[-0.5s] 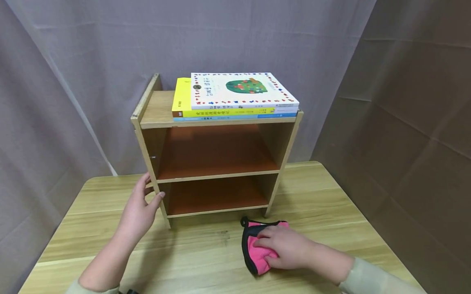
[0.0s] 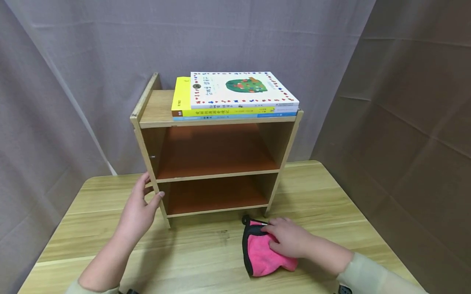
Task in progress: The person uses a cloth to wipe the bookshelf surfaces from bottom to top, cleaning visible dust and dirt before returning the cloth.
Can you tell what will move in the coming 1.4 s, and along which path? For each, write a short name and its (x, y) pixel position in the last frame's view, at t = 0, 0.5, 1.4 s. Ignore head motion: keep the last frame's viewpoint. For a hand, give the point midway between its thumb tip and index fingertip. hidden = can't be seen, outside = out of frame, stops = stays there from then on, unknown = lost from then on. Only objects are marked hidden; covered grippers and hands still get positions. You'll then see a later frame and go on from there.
right hand: (273, 236) (279, 233) (266, 253)

